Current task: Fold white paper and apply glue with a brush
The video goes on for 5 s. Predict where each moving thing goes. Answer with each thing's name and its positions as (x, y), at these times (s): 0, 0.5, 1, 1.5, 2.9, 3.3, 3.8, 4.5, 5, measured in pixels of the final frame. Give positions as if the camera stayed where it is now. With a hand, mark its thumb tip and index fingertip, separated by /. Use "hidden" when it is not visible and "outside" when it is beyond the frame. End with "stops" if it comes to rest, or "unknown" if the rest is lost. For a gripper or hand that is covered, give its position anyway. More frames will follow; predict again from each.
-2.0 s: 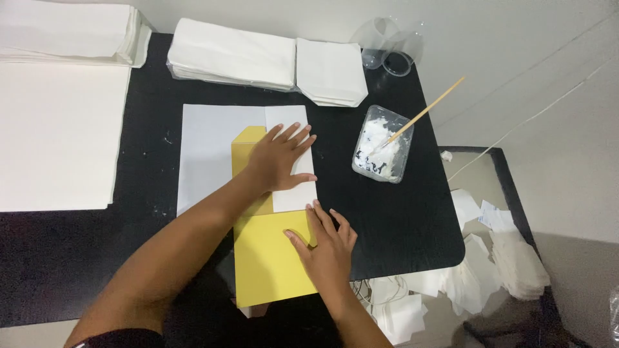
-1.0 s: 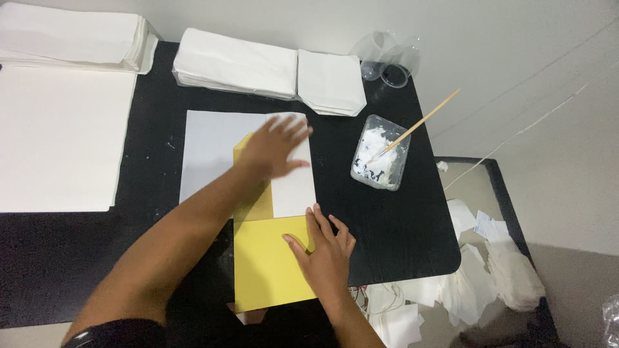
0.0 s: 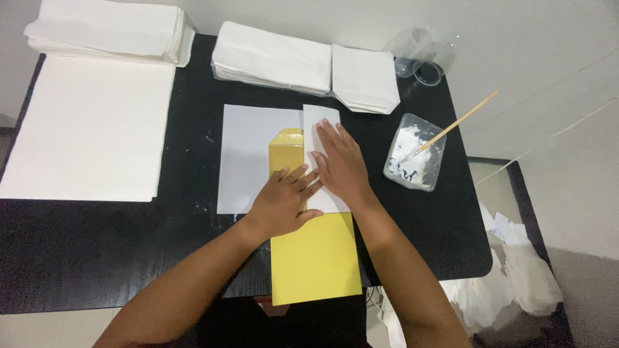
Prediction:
white paper sheet: (282, 159) (281, 159) (282, 157) (283, 156) (293, 154) (286, 153) (305, 155) stops
left hand: (325, 212)/(323, 182) (323, 226)/(318, 181) (321, 219)/(314, 175) (321, 218)/(315, 177) (266, 151)/(250, 124) (245, 152)/(221, 145) (296, 146)/(291, 144) (308, 164)/(308, 167) (317, 176)/(303, 147)
right hand: (315, 152)/(317, 126) (309, 147)/(319, 125) (309, 145)/(322, 123) (310, 144)/(324, 123) (309, 142)/(323, 121) (308, 141)/(322, 120) (309, 140)/(322, 119) (322, 138)/(325, 119) (322, 135)/(325, 118)

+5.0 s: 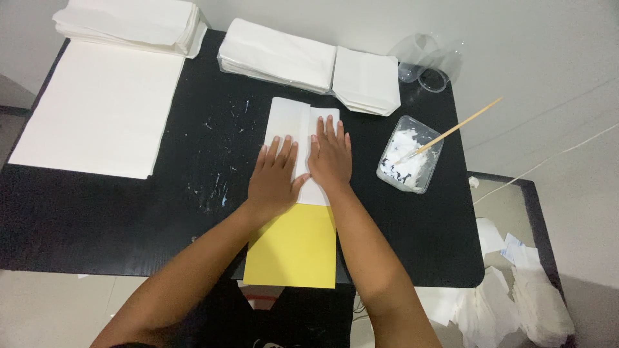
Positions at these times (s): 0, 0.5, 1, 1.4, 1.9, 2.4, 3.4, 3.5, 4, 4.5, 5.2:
white paper sheet: (301, 153) (298, 154) (296, 153) (292, 157) (304, 169) (307, 169) (292, 169) (293, 169) (292, 155) stops
wooden glue brush: (448, 131) (448, 131) (448, 131) (448, 131) (448, 131) (448, 131) (448, 131) (448, 131) (440, 136) (490, 130) (505, 140)
left hand: (307, 175)/(296, 146) (309, 183)/(297, 149) (304, 186)/(294, 155) (307, 183)/(294, 153) (322, 198)/(306, 163) (279, 177)/(271, 124) (317, 219)/(322, 184) (317, 218)/(320, 183) (321, 213)/(322, 180) stops
right hand: (315, 135)/(321, 119) (301, 134)/(309, 116) (253, 118)/(268, 109) (289, 129)/(286, 98) (318, 214)/(325, 187) (323, 212)/(332, 188) (333, 214)/(340, 188) (360, 202)/(357, 184) (434, 137)/(437, 140) (456, 134)/(460, 131) (477, 138)/(484, 136)

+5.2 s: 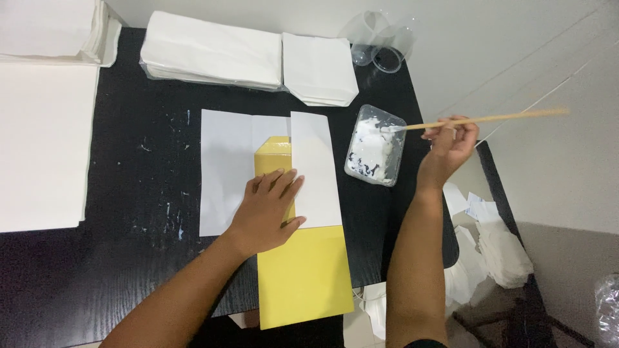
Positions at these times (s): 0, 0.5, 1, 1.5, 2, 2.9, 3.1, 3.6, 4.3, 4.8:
wooden glue brush: (474, 120) (448, 130) (425, 128) (276, 165) (281, 168) (286, 168) (281, 173) (278, 175) (252, 111) (249, 109)
left hand: (303, 219)/(301, 180) (307, 203)/(295, 175) (307, 202)/(293, 170) (303, 204)/(287, 161) (301, 196)/(289, 158) (306, 199)/(291, 157) (305, 194)/(293, 157) (301, 193)/(292, 159) (313, 201)/(296, 163) (309, 204)/(289, 167)
right hand: (448, 122)/(453, 118) (440, 125)/(442, 127) (413, 121)/(425, 115) (244, 176)/(253, 163) (253, 179)/(258, 168) (254, 178)/(260, 173) (252, 187)/(257, 181) (248, 192)/(252, 186) (233, 137)/(235, 134) (228, 132)/(233, 132)

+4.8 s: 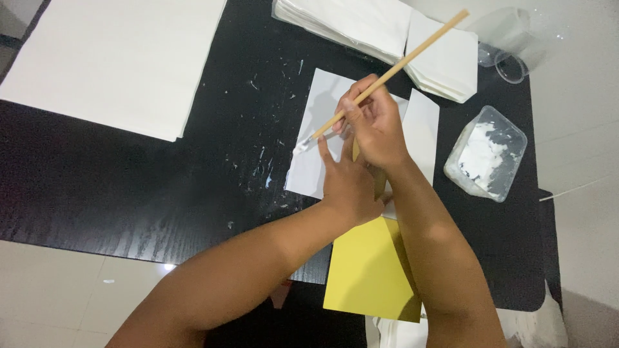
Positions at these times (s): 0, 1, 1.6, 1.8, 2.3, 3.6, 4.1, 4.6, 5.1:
wooden glue brush: (380, 81) (380, 81) (389, 81) (411, 77) outside outside outside (390, 72) (379, 74)
left hand: (384, 200)/(371, 157) (383, 198)/(374, 156) (383, 198)/(378, 154) (382, 199)/(379, 156) (384, 195)/(381, 149) (386, 192)/(381, 146) (389, 191)/(382, 145) (390, 188)/(379, 146) (384, 189)/(378, 151)
right hand: (345, 100)/(346, 102) (349, 96)/(349, 99) (360, 88)/(361, 90) (379, 80)/(378, 84) (614, 115)/(613, 109) (614, 147)/(611, 145) (602, 138)/(593, 135) (352, 87)/(353, 76) (341, 91)/(343, 82)

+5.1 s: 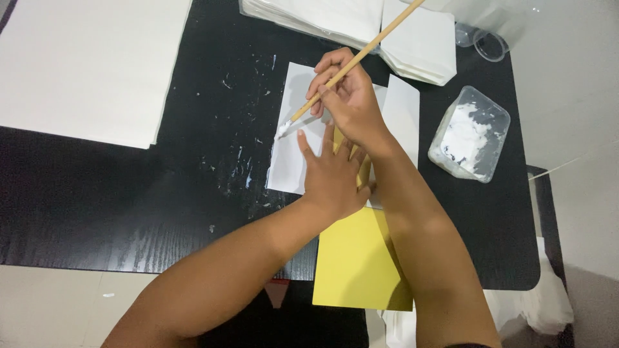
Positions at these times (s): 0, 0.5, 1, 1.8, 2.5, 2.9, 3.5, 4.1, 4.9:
wooden glue brush: (354, 62) (366, 55) (376, 51) (377, 56) (379, 54) (377, 62) (388, 58) (383, 58) (382, 36)
right hand: (317, 83)/(318, 74) (324, 73)/(327, 66) (332, 67)/(336, 56) (340, 62)/(346, 53) (338, 64)/(344, 53) (341, 71)/(346, 61) (347, 61)/(353, 57) (345, 66)/(351, 59) (365, 35)/(367, 32)

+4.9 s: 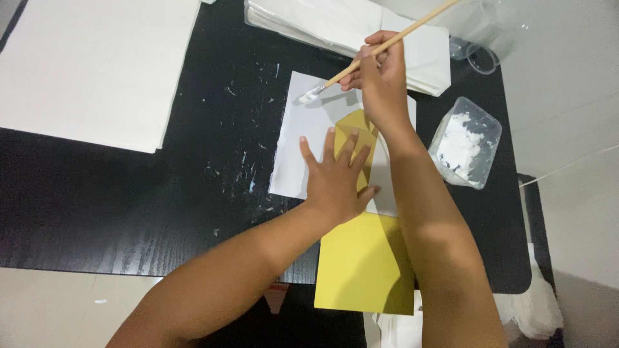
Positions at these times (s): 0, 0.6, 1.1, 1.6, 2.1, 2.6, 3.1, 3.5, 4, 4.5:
wooden glue brush: (382, 47) (363, 28) (380, 23) (364, 44) (384, 33) (363, 31) (370, 30) (374, 23) (444, 35) (537, 124)
right hand: (367, 46)/(368, 43) (343, 29)/(347, 28) (342, 33)/(348, 31) (336, 61)/(340, 53) (354, 41)/(361, 35) (347, 38)/(349, 32) (355, 39)/(357, 29) (350, 38)/(353, 30) (443, 29)/(452, 0) (524, 119)/(532, 112)

